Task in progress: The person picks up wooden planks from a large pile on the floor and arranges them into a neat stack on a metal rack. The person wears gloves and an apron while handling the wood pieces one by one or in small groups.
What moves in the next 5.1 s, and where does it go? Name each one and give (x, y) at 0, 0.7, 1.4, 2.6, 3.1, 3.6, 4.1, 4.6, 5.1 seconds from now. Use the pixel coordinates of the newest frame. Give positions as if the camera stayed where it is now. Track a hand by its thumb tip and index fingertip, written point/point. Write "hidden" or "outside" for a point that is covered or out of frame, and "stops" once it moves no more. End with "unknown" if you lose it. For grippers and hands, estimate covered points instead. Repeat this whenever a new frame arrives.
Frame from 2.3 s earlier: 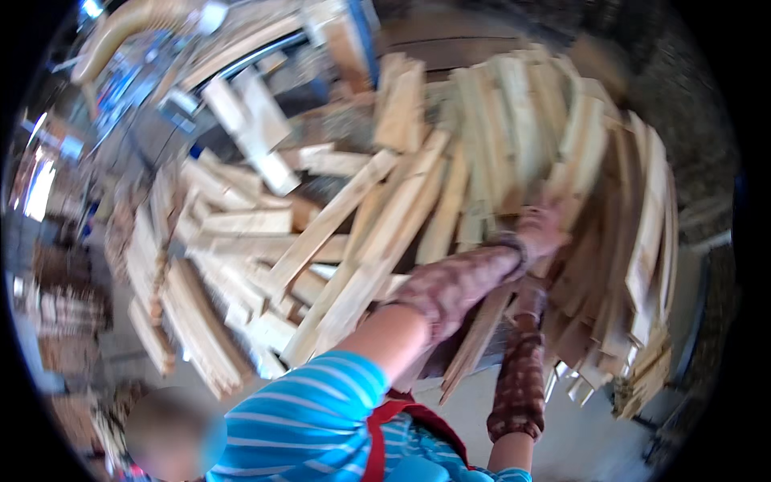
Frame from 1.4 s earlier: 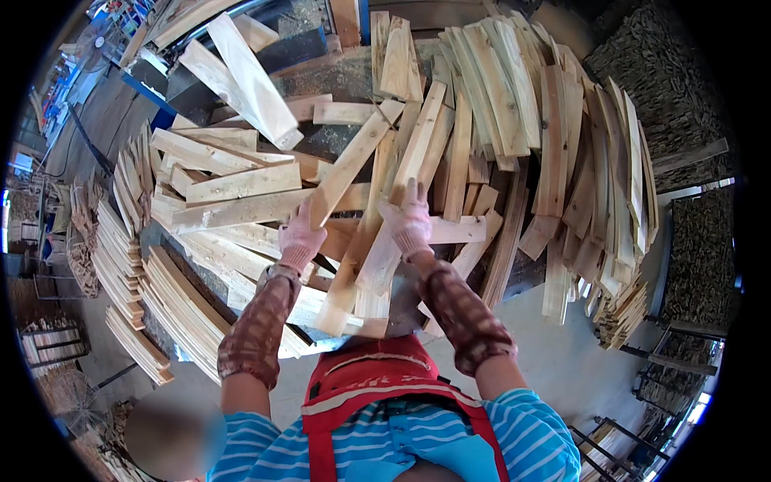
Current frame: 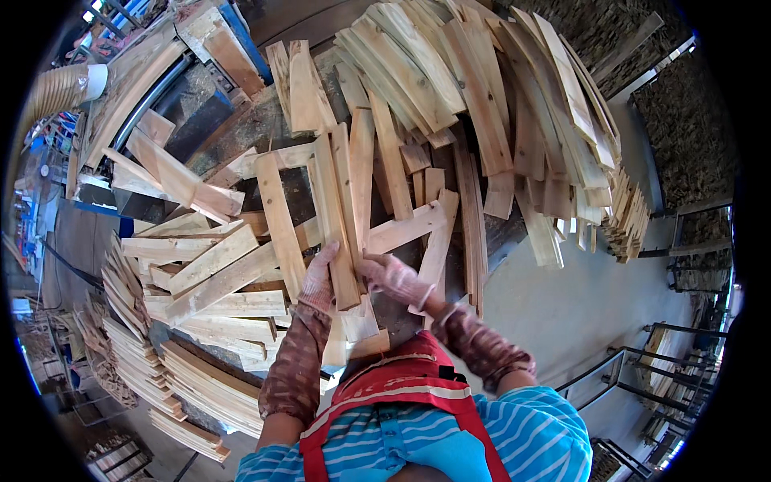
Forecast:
bunch of wide wooden planks: (436, 247) (436, 247) (436, 247) (436, 247) (428, 241) (436, 248) (375, 211) (324, 273) (337, 282)
bundle of narrow wooden strips: (472, 223) (472, 223) (468, 202) (461, 250) (455, 243) (457, 244) (456, 233) (431, 310) (421, 285)
narrow wooden slat: (336, 223) (393, 240) (357, 215) (446, 241) (442, 232) (447, 229) hidden hidden hidden
left hand: (335, 244)/(355, 244) (348, 289)/(348, 276) (380, 289)/(365, 270) (450, 329)/(439, 302) (431, 270)/(403, 260) (428, 261)/(423, 261) (375, 179)/(392, 205) (274, 253)/(308, 274) (293, 278)/(313, 286)
right hand: (360, 276)/(357, 261) (413, 272)/(397, 261) (457, 259)/(482, 239) (452, 300)/(480, 289) (444, 281)/(479, 256) (454, 286)/(485, 257) (458, 281)/(490, 256) (455, 366)/(471, 331) (440, 310)/(446, 276)

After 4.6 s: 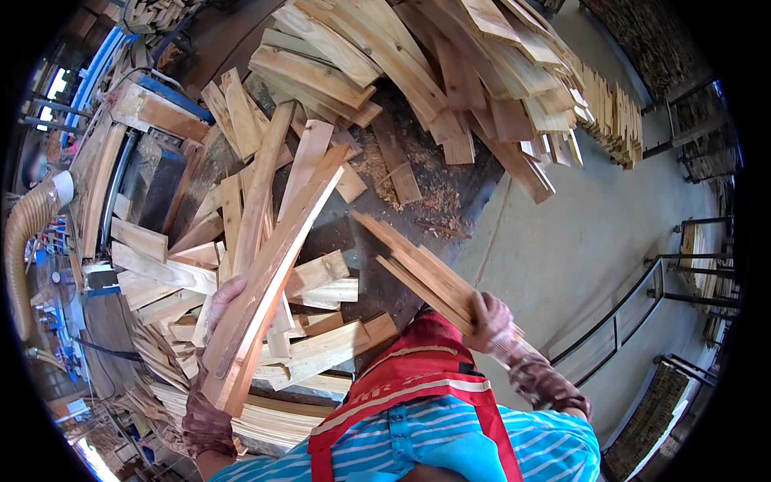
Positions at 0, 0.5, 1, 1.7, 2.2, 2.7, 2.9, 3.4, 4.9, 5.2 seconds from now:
bunch of wide wooden planks: (275, 277) (294, 281) (336, 294) (357, 274) (470, 322) (623, 386) (622, 398) (621, 404) (567, 408) (561, 409)
bundle of narrow wooden strips: (434, 280) (418, 254) (418, 232) stops
thin brown board: (396, 159) (396, 159) (396, 159) (448, 188) (456, 318) (587, 313) (596, 356) (598, 383) (545, 389) hidden
left hand: (236, 273)/(275, 282) (263, 290)/(290, 291) (328, 323)/(330, 313) (345, 292)/(349, 290) (386, 314)/(384, 292) (542, 331)/(527, 308) (562, 361)/(556, 340) (583, 376)/(580, 372) (542, 358)/(541, 356) (563, 352)/(565, 350)
right hand: (469, 332)/(475, 291) (436, 278)/(430, 242) (407, 225)/(418, 190) (478, 234)/(462, 215) (462, 345)/(446, 333) (526, 373)/(556, 354) (540, 388)/(560, 375) (581, 386)/(580, 383) (534, 357)/(529, 356) (523, 373)/(520, 370)

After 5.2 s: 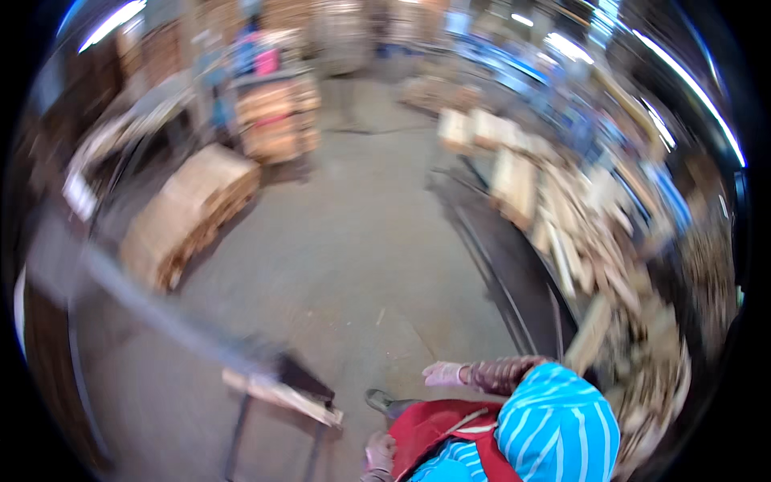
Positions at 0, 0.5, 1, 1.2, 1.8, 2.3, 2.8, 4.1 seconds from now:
long wooden plank: hidden (561, 265) (561, 265) (561, 265) (560, 262) (570, 233) (586, 225) hidden
broad pale plank: hidden hidden hidden hidden hidden (553, 146) (585, 185) (560, 179)
left hand: (390, 436)/(388, 439) (349, 378)/(346, 378) (465, 271)/(457, 273) (498, 249)/(491, 252) (549, 225)/(544, 224) (550, 148)/(550, 150) (590, 204)/(589, 211) (559, 194)/(553, 199)
right hand: (430, 382)/(426, 381) (447, 374)/(443, 373) (542, 290)/(552, 290) (552, 302)/(567, 301) (571, 300)/(577, 308) (593, 269)/(583, 275) (590, 214)/(596, 221) (573, 203)/(581, 208)

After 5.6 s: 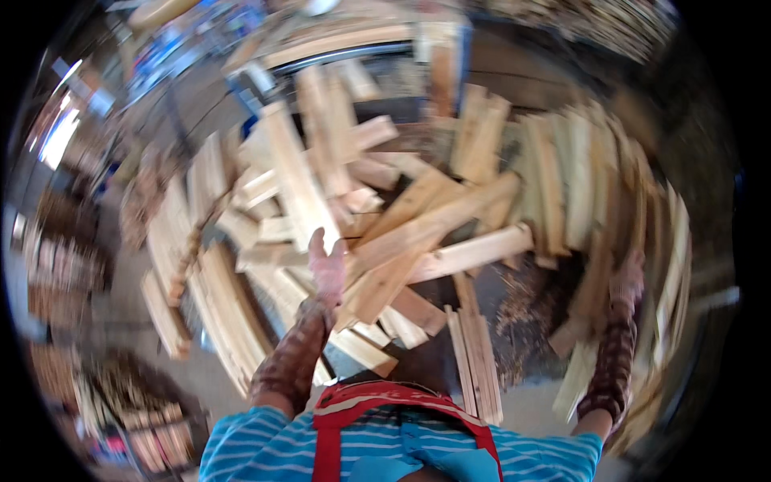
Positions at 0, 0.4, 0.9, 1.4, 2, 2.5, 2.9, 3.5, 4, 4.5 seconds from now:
pale yellowish plank: (299, 175) (288, 175) (397, 166) (609, 254) (582, 232) (582, 232) hidden hidden hidden hidden
bunch of planed pale planks: hidden hidden hidden (343, 130) (335, 145) (330, 159) (292, 199) (314, 224) (300, 246) (271, 240)
planed pale plank: hidden hidden hidden (288, 92) (288, 92) (288, 92) (298, 105) (273, 165) (279, 148) (215, 208)
left hand: (349, 243)/(329, 231) (346, 232)/(309, 224) (355, 265)/(325, 228) (285, 221)/(282, 218) (331, 180)/(332, 176) (336, 183)/(341, 183) (300, 241)/(311, 236) (328, 255)/(330, 252) (303, 296)/(306, 293) (279, 282)/(282, 271)
right hand: (619, 265)/(631, 257) (596, 253)/(601, 247) (414, 239)/(418, 229) (620, 287)/(628, 272) (407, 192)/(412, 185) (356, 197)/(366, 203) (340, 156)/(360, 139) (360, 192)/(375, 175) (326, 207)/(347, 171) (286, 282)/(305, 242)

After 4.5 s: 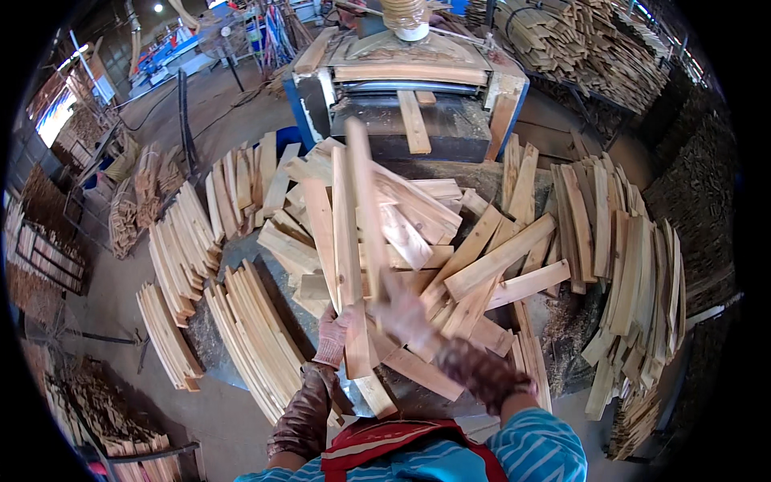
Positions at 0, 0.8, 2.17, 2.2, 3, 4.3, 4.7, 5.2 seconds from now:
bunch of planed pale planks: (348, 259) (358, 249) (372, 244) (374, 245) (340, 263) (366, 242) (374, 243) (312, 324)
planed pale plank: (366, 211) (369, 227) hidden hidden hidden hidden hidden hidden
planed pale plank: (413, 122) (416, 129) (388, 249) (387, 250) hidden hidden hidden hidden
planed pale plank: (425, 98) (425, 98) (426, 129) (425, 130) (423, 189) (383, 251) (387, 256) hidden
planed pale plank: hidden hidden (431, 97) (431, 97) (431, 97) (427, 138) (428, 233) (339, 421)
left hand: (356, 307)/(352, 295) (373, 308)/(365, 298) (391, 305)/(371, 293) (392, 306)/(371, 294) (324, 299)/(358, 297) (394, 303)/(363, 289) (394, 298)/(369, 284) (340, 377)/(305, 357)
right hand: (370, 306)/(389, 265) (406, 181)/(424, 160) (425, 175)/(444, 144) (425, 177)/(443, 147) (436, 248)/(434, 233) (442, 205)/(452, 180) (456, 268)/(440, 259) (455, 363)/(427, 354)

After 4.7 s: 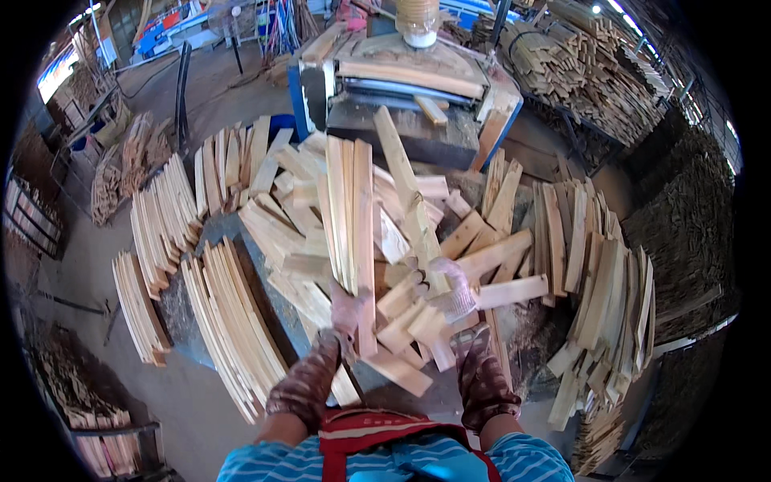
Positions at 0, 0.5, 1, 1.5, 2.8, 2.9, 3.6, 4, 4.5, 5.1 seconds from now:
bunch of planed pale planks: (352, 235) (285, 303) (137, 372) (118, 325) (149, 325) (147, 323) (134, 319) (146, 322) (139, 321) (131, 362)
planed pale plank: (412, 211) (319, 369) (103, 374) (93, 294) (96, 277) (93, 275) (75, 266) (94, 269) (86, 271) (68, 319)
stack of pale planks on edge: (140, 310) (140, 310) (140, 310) (140, 310) (141, 302) (139, 300) (124, 297) (138, 300) (132, 301) (117, 339)
left hand: (365, 290)/(342, 274) (307, 359)/(274, 338) (172, 414)/(156, 407) (137, 351)/(127, 354) (143, 325)/(153, 330) (144, 325)/(154, 330) (141, 325)/(152, 330) (145, 327)/(156, 331) (139, 329)/(150, 332) (117, 354)/(129, 352)
right hand: (429, 263)/(415, 254) (422, 352)/(395, 342) (233, 382)/(231, 367) (176, 336)/(177, 314) (182, 316)/(191, 306) (176, 317)/(187, 307) (124, 305)/(122, 286) (178, 316)/(187, 312) (160, 310)/(166, 295) (150, 332)/(154, 311)

